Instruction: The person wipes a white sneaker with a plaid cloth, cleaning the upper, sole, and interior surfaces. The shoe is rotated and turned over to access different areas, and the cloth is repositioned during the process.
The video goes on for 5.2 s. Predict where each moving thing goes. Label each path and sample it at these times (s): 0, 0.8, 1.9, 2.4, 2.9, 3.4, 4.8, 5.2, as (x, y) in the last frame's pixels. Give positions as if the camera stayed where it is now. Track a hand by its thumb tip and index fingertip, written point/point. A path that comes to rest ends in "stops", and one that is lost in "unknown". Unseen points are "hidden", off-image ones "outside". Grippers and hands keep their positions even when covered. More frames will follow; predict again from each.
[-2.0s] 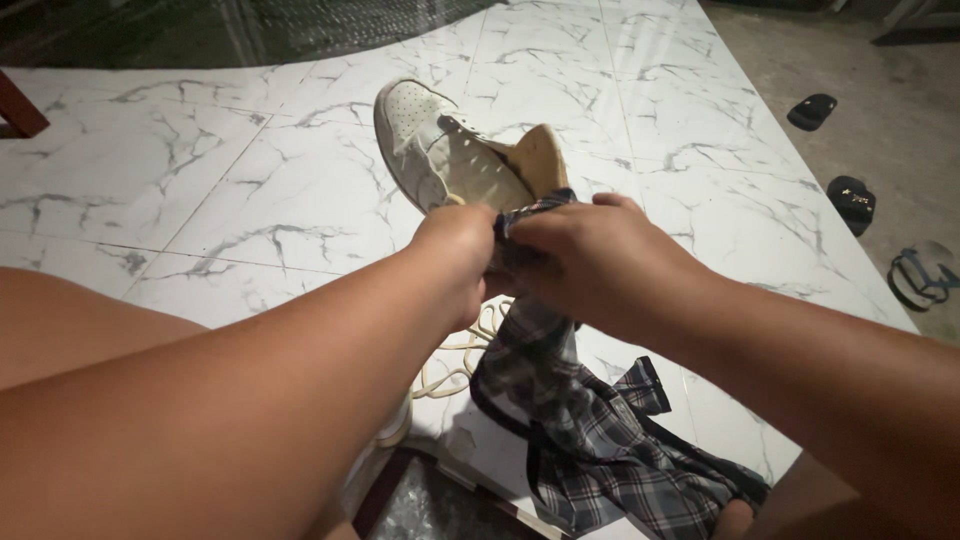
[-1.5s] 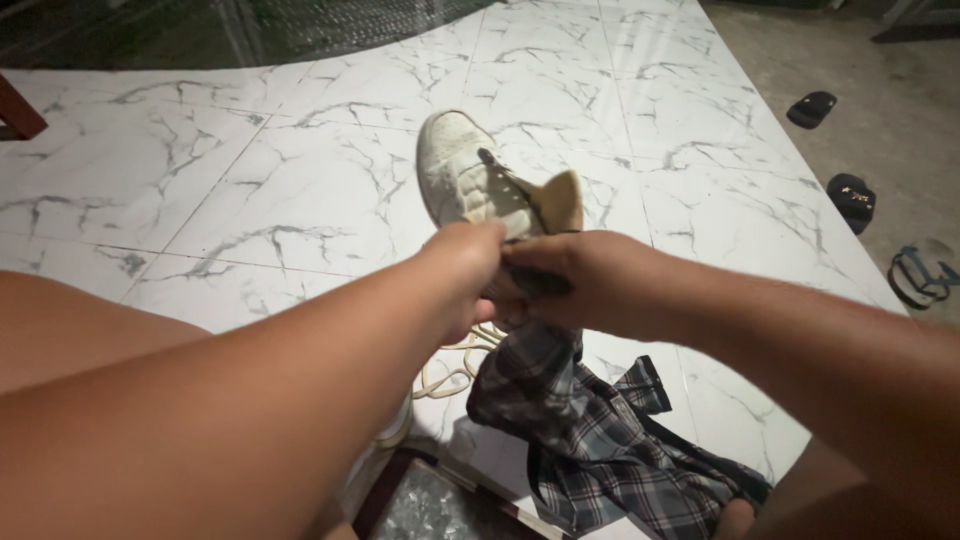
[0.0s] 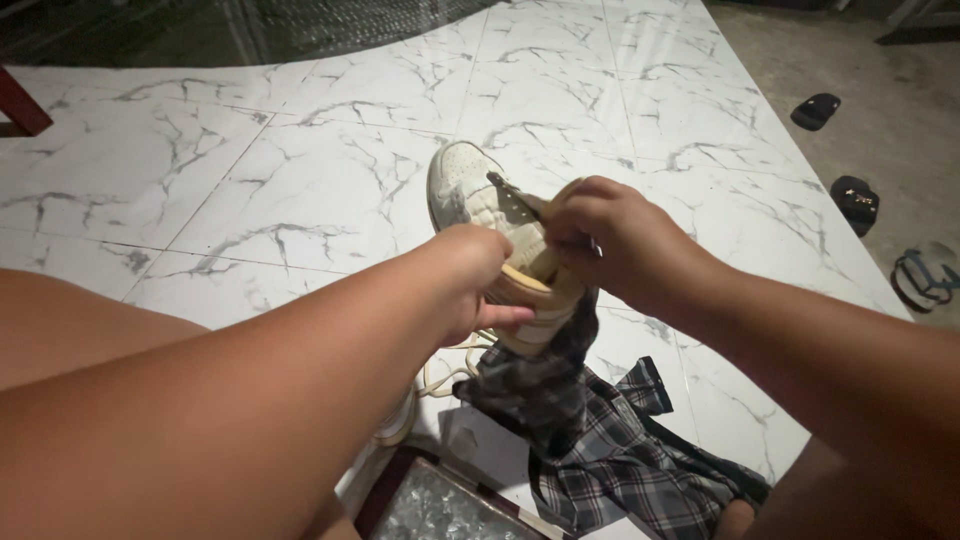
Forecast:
white high-top sneaker with tan lining: (502, 233) (520, 224) (532, 232) (494, 239) (522, 202) (556, 171) (497, 225) (489, 220)
dark plaid cloth: (582, 420) (583, 410) (605, 427) (605, 427) (605, 427) (636, 392) (604, 333) (559, 355)
left hand: (506, 243)/(507, 254) (514, 240)/(515, 258) (520, 249)/(531, 250) (485, 258)/(489, 265) (513, 233)/(520, 240) (544, 203)/(555, 206) (494, 258)/(504, 273) (509, 272)/(528, 277)
right hand: (556, 255)/(547, 232) (610, 159)/(603, 147) (587, 202)/(610, 187) (594, 361)/(591, 355) (621, 394)/(608, 359) (651, 410)/(627, 390) (580, 149)/(571, 146) (545, 361)/(527, 310)

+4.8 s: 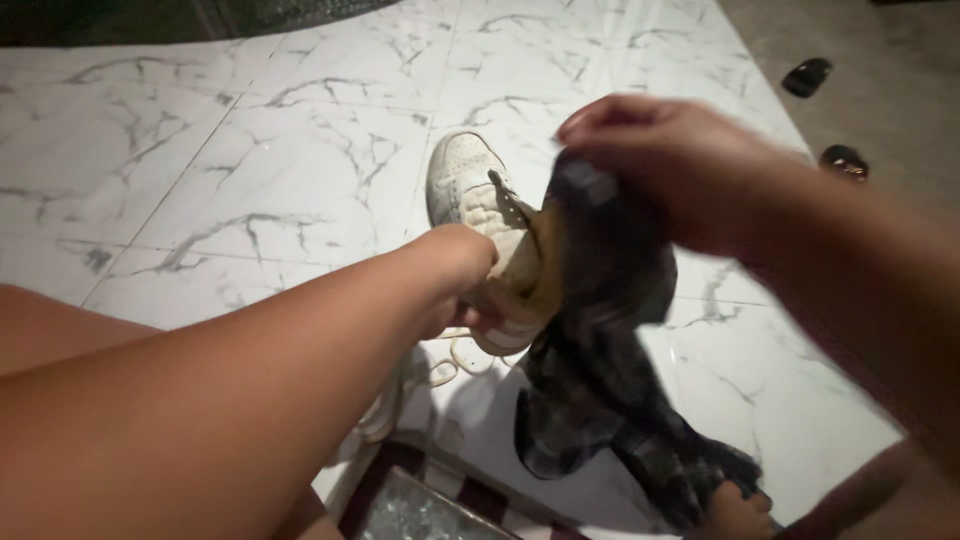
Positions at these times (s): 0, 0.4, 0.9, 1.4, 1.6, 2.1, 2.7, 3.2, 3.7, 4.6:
white high-top sneaker with tan lining: (492, 222) (484, 217) (483, 210) (502, 234) (512, 251) (485, 221) (518, 273) (499, 268) (467, 265) (498, 341)
dark plaid cloth: (607, 337) (570, 381) (574, 372) (567, 382) (569, 383) (552, 364) (606, 349) (593, 381) (651, 429) (757, 444)
left hand: (490, 255)/(500, 270) (505, 269)/(524, 274) (480, 249)/(492, 258) (497, 261)/(504, 269) (498, 266)/(502, 279) (490, 263)/(504, 272) (497, 283)/(514, 293) (482, 277)/(498, 286) (453, 274)/(464, 286) (476, 339)/(474, 356)
right hand: (576, 143)/(567, 140) (545, 360)/(525, 309) (572, 250)/(558, 239) (577, 252)/(559, 224) (586, 213)/(570, 197) (552, 228)/(542, 200) (626, 161)/(607, 194) (605, 258)/(593, 260) (648, 379)/(659, 387) (706, 390)/(700, 388)

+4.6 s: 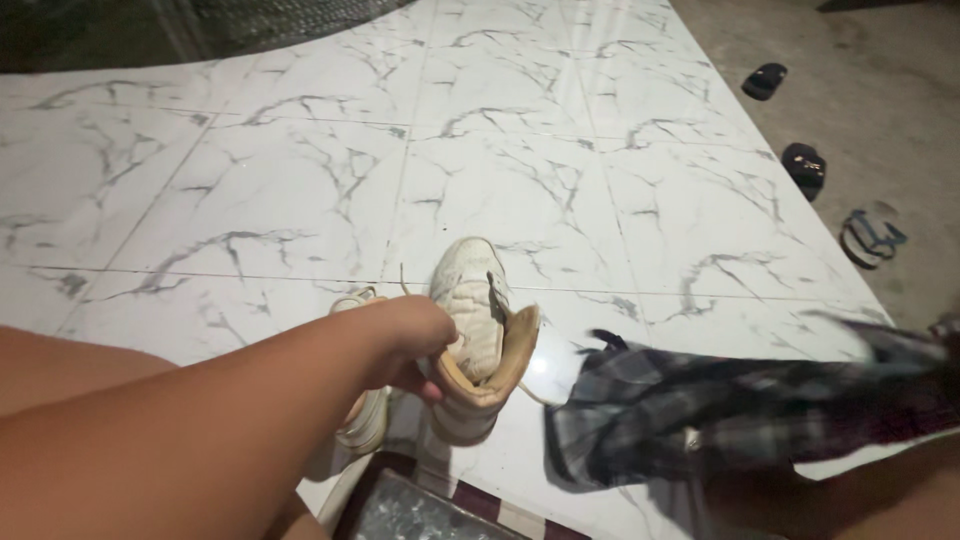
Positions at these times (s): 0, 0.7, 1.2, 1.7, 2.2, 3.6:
white high-top sneaker with tan lining: (477, 333) (478, 349) (478, 384) (489, 369) (540, 333) (538, 356)
dark plaid cloth: (720, 413) (668, 415) stops
left hand: (454, 332)/(454, 349) (451, 348)/(437, 355) (457, 386)/(468, 365) (477, 390)/(463, 351) (465, 430)/(440, 408) (425, 362)/(425, 344)
right hand: (677, 368)/(672, 367) (767, 381)/(752, 374) (668, 340)/(655, 336) (531, 378)/(550, 406) (568, 368)/(571, 368) (571, 372)/(574, 373)

